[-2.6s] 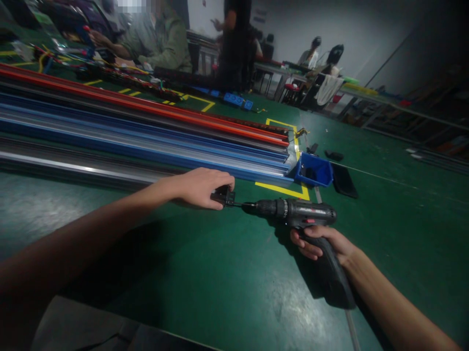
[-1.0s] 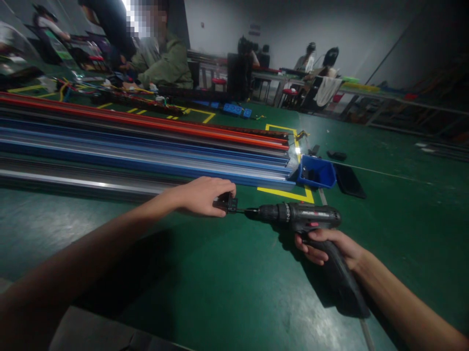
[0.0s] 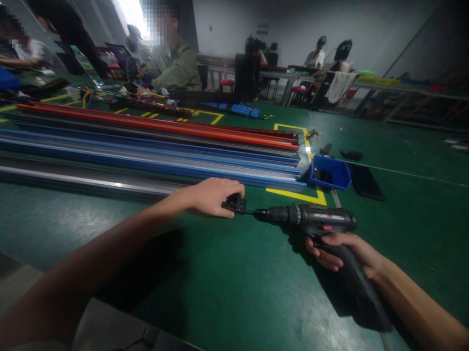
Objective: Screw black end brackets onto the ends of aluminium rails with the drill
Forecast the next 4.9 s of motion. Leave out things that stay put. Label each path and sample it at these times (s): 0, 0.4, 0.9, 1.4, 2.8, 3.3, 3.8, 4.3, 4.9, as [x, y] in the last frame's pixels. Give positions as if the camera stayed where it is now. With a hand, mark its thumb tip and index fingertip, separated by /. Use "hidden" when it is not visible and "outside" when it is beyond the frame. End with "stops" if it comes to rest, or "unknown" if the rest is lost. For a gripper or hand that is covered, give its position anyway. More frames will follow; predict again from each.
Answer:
right hand: [322, 240]/[311, 247] [322, 239]/[311, 246] [324, 238]/[311, 246] [324, 238]/[310, 246] [322, 239]/[309, 243] [320, 239]/[307, 242] [325, 236]/[311, 242] [328, 239]/[304, 238] [326, 238]/[312, 245]

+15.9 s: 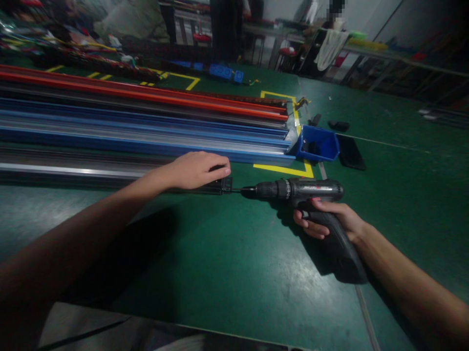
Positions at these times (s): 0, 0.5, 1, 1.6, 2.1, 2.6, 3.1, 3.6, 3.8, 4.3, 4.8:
right hand: [311, 201]/[299, 217] [311, 213]/[299, 218] stops

